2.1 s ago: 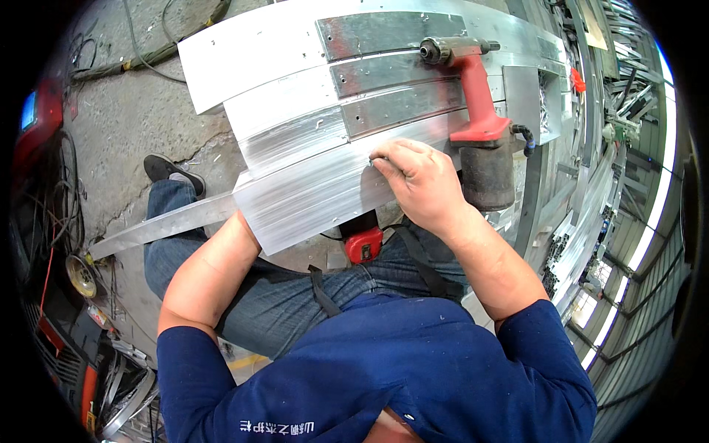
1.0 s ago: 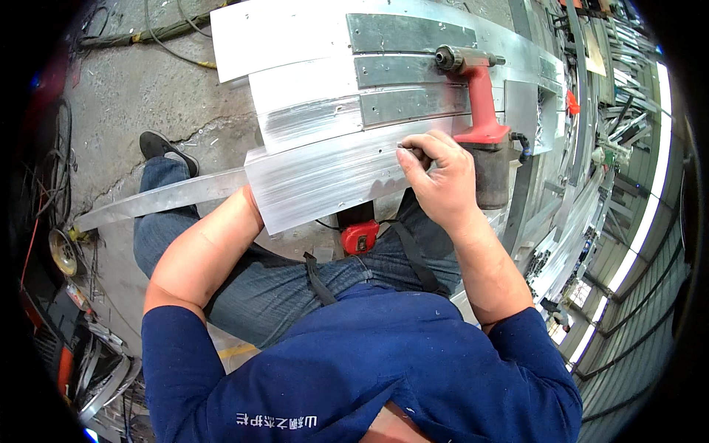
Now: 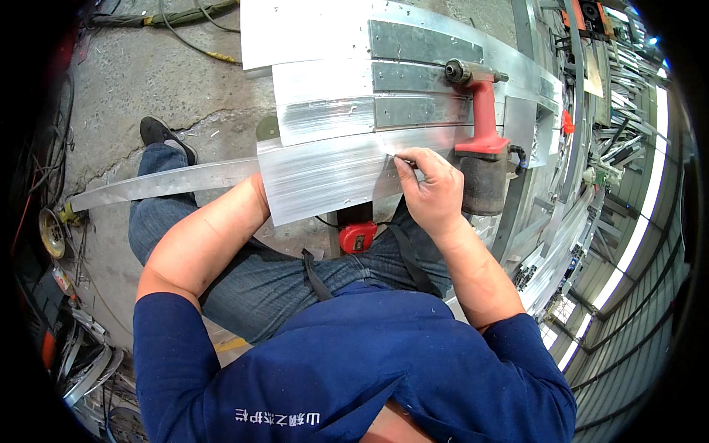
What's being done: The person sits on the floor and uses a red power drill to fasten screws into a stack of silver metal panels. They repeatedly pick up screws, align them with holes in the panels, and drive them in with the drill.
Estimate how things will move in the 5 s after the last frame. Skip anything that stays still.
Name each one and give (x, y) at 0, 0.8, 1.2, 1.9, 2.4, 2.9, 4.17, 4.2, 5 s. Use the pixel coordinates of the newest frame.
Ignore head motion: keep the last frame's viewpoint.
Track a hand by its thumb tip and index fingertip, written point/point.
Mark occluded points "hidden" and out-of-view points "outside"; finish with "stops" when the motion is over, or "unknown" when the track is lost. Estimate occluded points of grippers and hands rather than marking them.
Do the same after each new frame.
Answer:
red pneumatic rivet gun: (484, 127) (486, 130) (518, 183) (500, 224) (491, 216) (490, 209) (533, 248) (533, 250) (465, 107)
right hand: (400, 161)/(403, 155) (475, 117)/(491, 104) (497, 165)/(498, 143) (469, 225)/(477, 209) (454, 216)/(459, 197) (452, 211)/(454, 191) (507, 251)/(512, 237) (508, 251)/(513, 237) (469, 90)/(476, 90)

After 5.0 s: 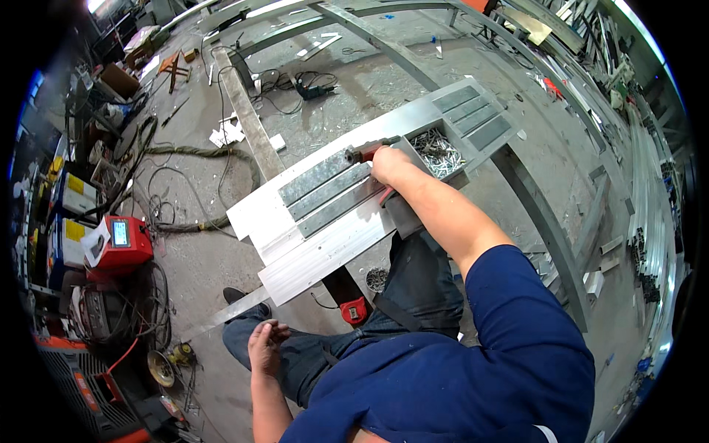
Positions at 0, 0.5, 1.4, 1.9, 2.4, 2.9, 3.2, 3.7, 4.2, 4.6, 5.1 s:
red pneumatic rivet gun: (385, 183) (383, 182) (380, 184) (438, 141) (458, 129) (451, 116) (452, 119) (461, 122) stops
long flat metal bar: (228, 313) (228, 313) (228, 313) (228, 313) (228, 313) (228, 313) (228, 313) (228, 313) (211, 326) (191, 363) (196, 358)
dark gray steel strip: (338, 207) (338, 207) (338, 207) (338, 207) (338, 207) (338, 207) (338, 207) (338, 207) (340, 210) (334, 172) (323, 214)
metal box of rivets: (433, 155) (432, 155) (446, 141) stops
left hand: (265, 325)/(274, 323) (281, 310)/(287, 310) (276, 326)/(281, 324) (272, 329)/(277, 326) (276, 327)/(280, 325) (284, 336)/(285, 333) (276, 340)/(276, 338) (269, 300)/(258, 280) (242, 318)/(240, 309) (195, 373)/(188, 364) (203, 371)/(191, 356)
right hand: (374, 172)/(383, 165) (414, 170)/(422, 166) (375, 191)/(374, 178) (439, 142)/(431, 120) (448, 129)/(444, 123) (451, 114)/(452, 101) (451, 107)/(454, 98) (361, 199)/(356, 184) (346, 213)/(342, 199) (351, 177)/(345, 172) (333, 230)/(323, 207)

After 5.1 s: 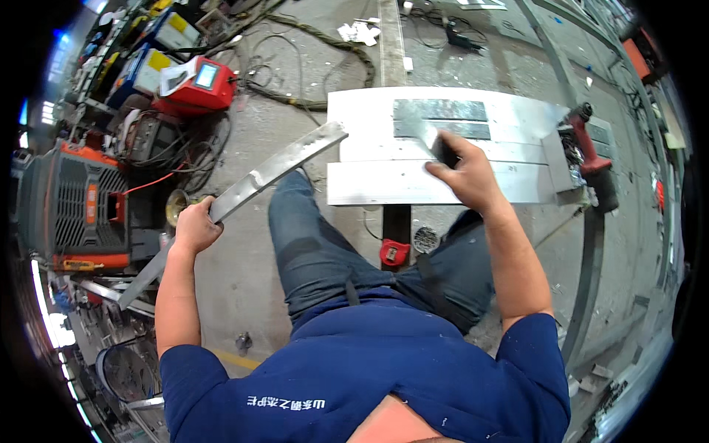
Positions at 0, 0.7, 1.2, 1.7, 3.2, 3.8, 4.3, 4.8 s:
long flat metal bar: (219, 208) (257, 223) (249, 218) (140, 189) (266, 170) (270, 165) stops
dark gray steel strip: (435, 144) (432, 197) (423, 201) (277, 151) hidden hidden hidden hidden
left hand: (218, 224)/(215, 205) (277, 233)/(280, 217) (263, 232)/(263, 218) (107, 203)/(112, 170) (231, 182)/(236, 170) (252, 179)/(254, 170) (255, 179)/(257, 170) (258, 179)/(259, 169)
right hand: (433, 165)/(436, 138) (420, 216)/(409, 190) (394, 222)/(383, 197) (244, 167)/(239, 157) (501, 176)/(528, 164) stops

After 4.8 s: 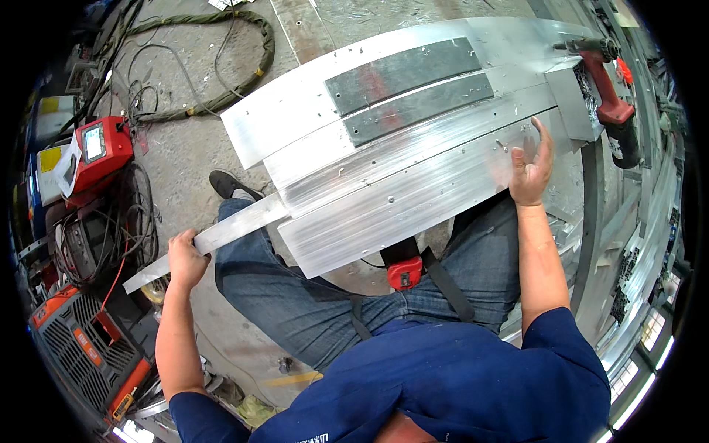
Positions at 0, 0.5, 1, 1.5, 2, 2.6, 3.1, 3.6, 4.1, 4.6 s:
left hand: (204, 256)/(197, 244) (204, 255)/(199, 241) (207, 257)/(201, 245) (207, 255)/(202, 242) (209, 256)/(203, 244) (210, 255)/(205, 243) (211, 254)/(205, 240) (215, 250)/(209, 238) stops

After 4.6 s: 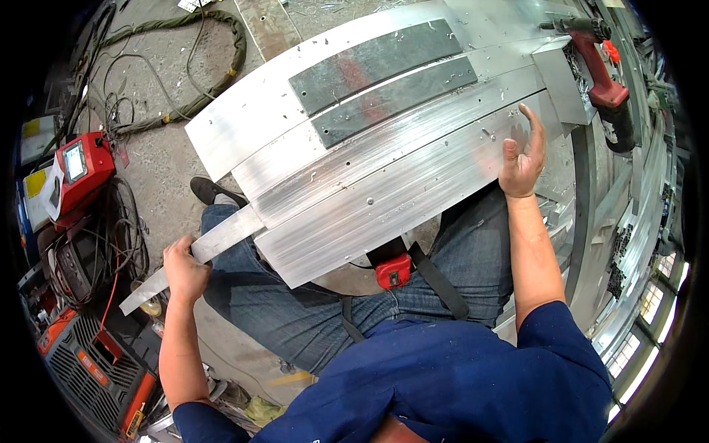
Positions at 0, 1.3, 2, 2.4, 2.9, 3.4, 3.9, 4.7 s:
long flat metal bar: (196, 254) (208, 240) (208, 239) (208, 235) (203, 238) (201, 240) (204, 237) (204, 236)
left hand: (202, 261)/(195, 253) (213, 248)/(207, 234) (213, 245)/(209, 235) (210, 244)/(208, 232) stops
right hand: (504, 138)/(526, 107) (505, 137)/(523, 108) (504, 136)/(522, 109) (614, 106)/(617, 91) (574, 87)/(568, 79) (543, 82)/(563, 90) (567, 102)/(564, 93) (572, 78)/(570, 71)

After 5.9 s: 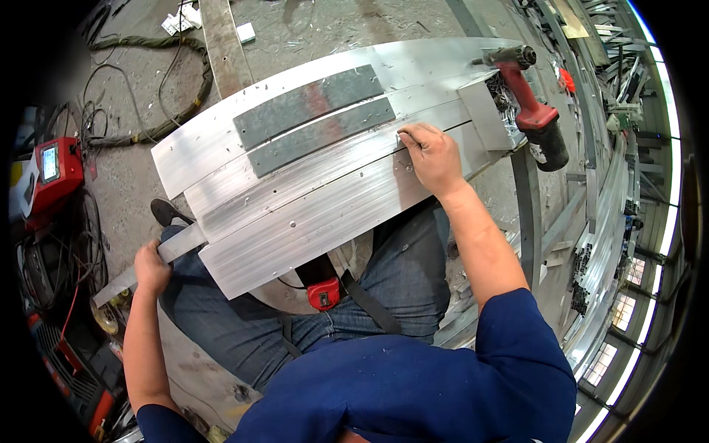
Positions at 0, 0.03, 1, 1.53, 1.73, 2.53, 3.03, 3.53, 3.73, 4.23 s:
small silver rivet: (400, 136) (400, 137) (304, 177) (283, 176) (364, 134) (405, 133) (405, 134) (406, 132) (403, 132) (394, 133)
right hand: (404, 135)/(404, 131) (404, 136)/(404, 131) (311, 173)/(308, 167) (292, 177)/(291, 169) (365, 141)/(364, 134) (410, 132)/(410, 130) (411, 133)/(413, 129) (410, 135)/(411, 130) (407, 134)/(408, 130) (398, 138)/(397, 132)

